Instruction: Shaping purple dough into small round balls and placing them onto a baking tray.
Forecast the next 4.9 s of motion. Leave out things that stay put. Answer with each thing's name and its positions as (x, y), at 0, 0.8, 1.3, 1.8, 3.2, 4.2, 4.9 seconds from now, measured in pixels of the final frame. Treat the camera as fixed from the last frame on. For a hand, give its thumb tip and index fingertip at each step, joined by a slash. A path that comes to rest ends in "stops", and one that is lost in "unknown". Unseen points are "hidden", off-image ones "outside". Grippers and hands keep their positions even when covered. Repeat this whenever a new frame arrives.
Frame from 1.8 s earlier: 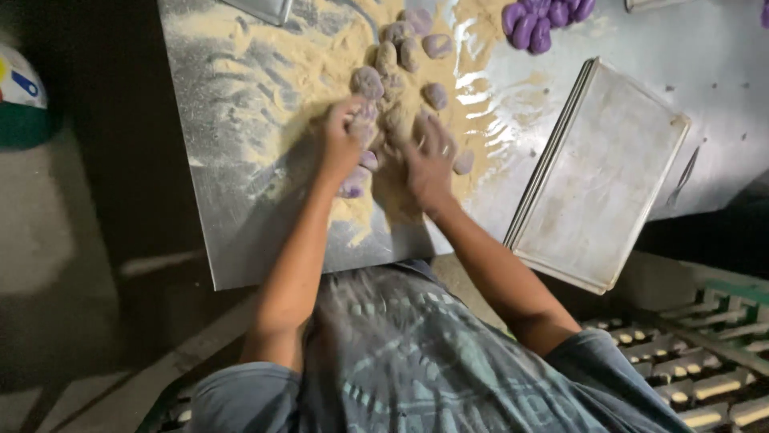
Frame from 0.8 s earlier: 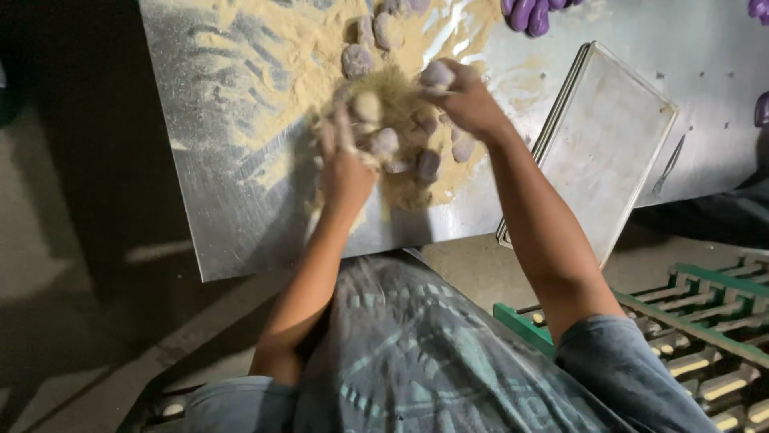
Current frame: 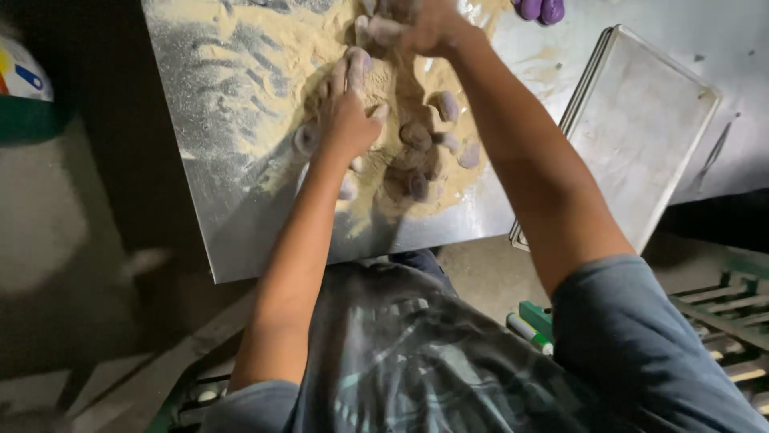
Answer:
metal baking tray: (625, 144) (625, 144) (625, 144) (625, 144) (625, 144) (625, 144) (605, 153)
purple dough ball: hidden hidden (451, 195) (460, 180) (547, 95) (603, 61) (584, 59)
purple dough ball: hidden hidden (498, 169) (524, 173) (577, 151) (635, 82) (617, 82)
left hand: (386, 106)/(353, 49) (485, 72)/(480, 45) (461, 202)/(443, 195) (466, 190)/(460, 165) (567, 104)/(569, 67) (608, 91)/(622, 56) (538, 194)/(520, 169)
right hand: (393, 38)/outside (515, 121)/(536, 97) (499, 166)/(512, 164) (551, 188)/(544, 163) (603, 153)/(604, 142) (647, 98)/(658, 82) (641, 181)/(652, 175)

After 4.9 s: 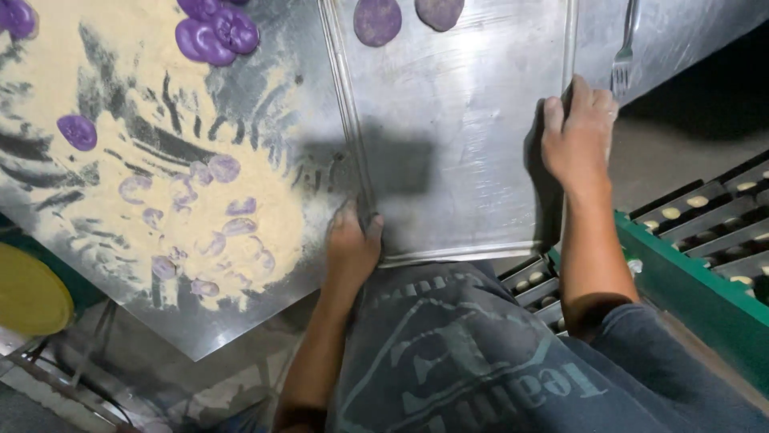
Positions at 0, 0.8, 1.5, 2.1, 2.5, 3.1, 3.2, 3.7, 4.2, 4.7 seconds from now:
metal baking tray: (457, 111) (430, 133) stops
purple dough ball: hidden hidden (217, 176) (212, 210) (464, 9) hidden hidden hidden hidden outside
purple dough ball: (163, 267) (163, 267) (166, 262) (172, 254) (232, 266) (332, 147) (348, 112) (350, 98) stops
left hand: (378, 216)/(356, 194) (269, 245)/(301, 220) (158, 272)/(148, 269) (154, 271)/(148, 242) (218, 276)/(217, 250) (337, 155)/(318, 135) (350, 114)/(333, 95) (367, 108)/(336, 91) (346, 186)/(310, 153) (178, 310)/(158, 299)
right hand: (553, 101)/(577, 78) (277, 232)/(262, 193) (209, 188)/(203, 164) (206, 218)/(193, 192) (446, 10)/(456, 12) unknown

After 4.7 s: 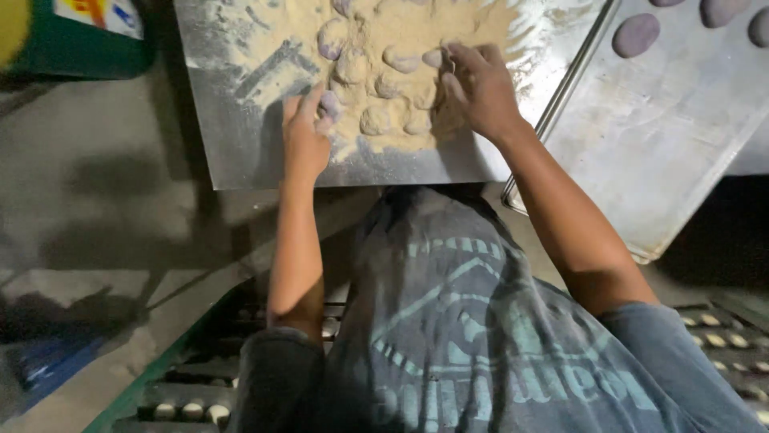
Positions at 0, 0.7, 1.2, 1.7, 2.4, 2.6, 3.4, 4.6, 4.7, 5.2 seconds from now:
purple dough ball: (328, 106) (377, 77) (380, 54) (594, 66) (662, 62) (665, 55) (658, 53) stops
purple dough ball: (437, 57) (441, 51) (460, 57) (650, 115) (680, 86) (700, 79) stops
purple dough ball: hidden hidden hidden hidden hidden hidden hidden (421, 22) (413, 8) (588, 95)
purple dough ball: hidden hidden hidden hidden hidden hidden (440, 2) (463, 62) (500, 73) (639, 127)
left hand: (321, 119)/(316, 91) (360, 82)/(353, 48) (373, 60)/(360, 20) (637, 77)/(638, 42) (696, 106)/(723, 59) (682, 112)/(703, 67) outside (417, 19)/(417, 4) (427, 12)/outside (602, 103)/(605, 79)
right hand: (447, 79)/(450, 51) (409, 60)/(414, 53) (447, 58)/(454, 38) (699, 110)/(715, 104) (717, 101)/(768, 73) (767, 88)/outside outside (467, 52)/(484, 25) (509, 65)/(516, 50) (657, 126)/(681, 118)

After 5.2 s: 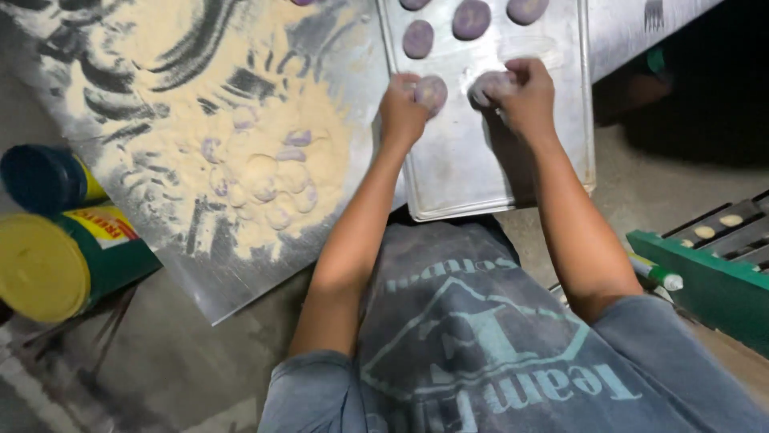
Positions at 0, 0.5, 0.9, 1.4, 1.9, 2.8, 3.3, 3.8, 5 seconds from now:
purple dough ball: (429, 94) (415, 74) (411, 86) stops
purple dough ball: (490, 89) (460, 60) (458, 69) stops
purple dough ball: hidden hidden hidden (185, 167) (145, 164) (148, 193) (259, 171) (410, 149) (422, 131)
purple dough ball: hidden hidden hidden hidden (224, 107) (191, 149) (495, 99) hidden (522, 46)
left hand: (429, 101)/(416, 82) (434, 93)/(423, 65) (412, 131)/(402, 102) (216, 225)/(211, 211) (149, 171)/(139, 152) (156, 198)/(127, 178) (259, 170)/(254, 160) (410, 150)/(395, 141) (228, 212)/(204, 192)
right hand: (487, 88)/(504, 66) (470, 68)/(480, 42) (472, 79)/(469, 65) (310, 186)/(304, 166) (192, 115)/(206, 112) (168, 180)/(158, 162) (484, 97)/(493, 86) unknown

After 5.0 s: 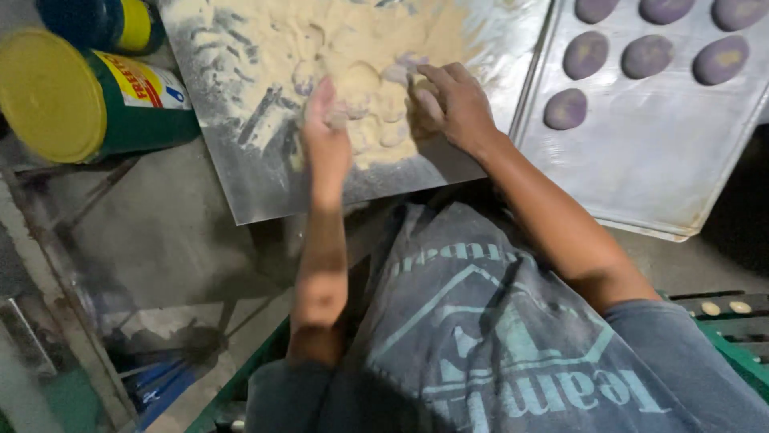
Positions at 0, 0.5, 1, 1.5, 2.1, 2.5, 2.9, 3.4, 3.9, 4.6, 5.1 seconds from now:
purple dough ball: hidden (318, 98) (314, 89) (311, 84) (593, 125) (641, 101) (637, 93) (628, 101) stops
purple dough ball: hidden (379, 69) (349, 64) (425, 72) (696, 141) (716, 103) (723, 92) (664, 113) stops
purple dough ball: hidden hidden hidden hidden hidden hidden hidden (284, 103) (273, 88) (258, 101) (292, 111)
purple dough ball: hidden hidden hidden hidden hidden hidden hidden hidden (354, 129) (312, 92) (331, 109)
left hand: (347, 110)/(331, 79) (307, 109)/(292, 93) (287, 104)/(283, 76) (308, 86)/(291, 59) (612, 131)/(617, 103) (657, 106)/(679, 74) (652, 144)/(668, 100) (398, 100)/(399, 75) (292, 91)/(284, 79) (282, 104)/(288, 87) (311, 115)/(306, 99)
right hand: (424, 97)/(422, 69) (368, 75)/(384, 57) (334, 64)/(347, 51) (417, 76)/(429, 60) (696, 135)/(718, 126) (724, 103)/(752, 91) (682, 127)/(716, 90) (434, 106)/(434, 85) (371, 120)/(390, 111) (339, 82)/(346, 65) (349, 114)/(361, 100)

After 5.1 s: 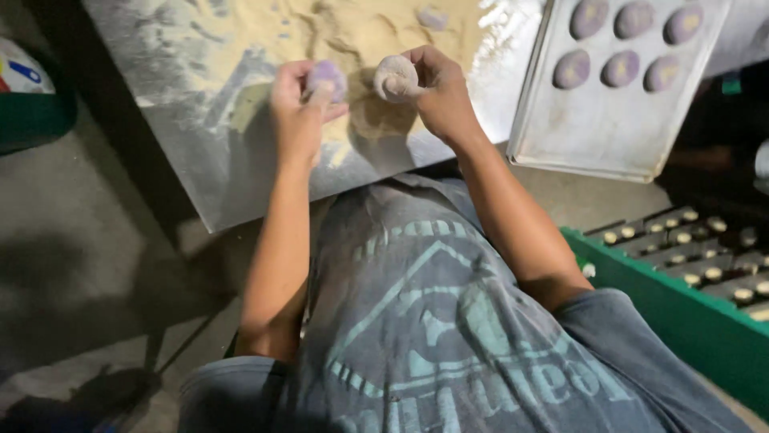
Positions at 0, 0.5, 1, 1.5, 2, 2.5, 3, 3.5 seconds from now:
purple dough ball: (324, 82) (557, 111) (603, 93) (614, 88) (606, 106) stops
purple dough ball: (396, 78) (617, 113) (660, 96) (687, 89) (677, 110) (677, 110) (677, 110) hidden
left hand: (330, 87)/(319, 67) (543, 119)/(541, 96) (570, 118)/(578, 86) (569, 135)/(578, 101) (418, 94)/(404, 64) (383, 85)/(362, 47) (398, 95)/(384, 61) (409, 113)/(402, 92)
right hand: (387, 85)/(398, 68) (597, 115)/(612, 101) (619, 107)/(644, 89) (621, 113)/(639, 86) (524, 132)/(522, 109) (478, 105)/(477, 80) (455, 87)/(469, 75) (602, 114)/(614, 109)

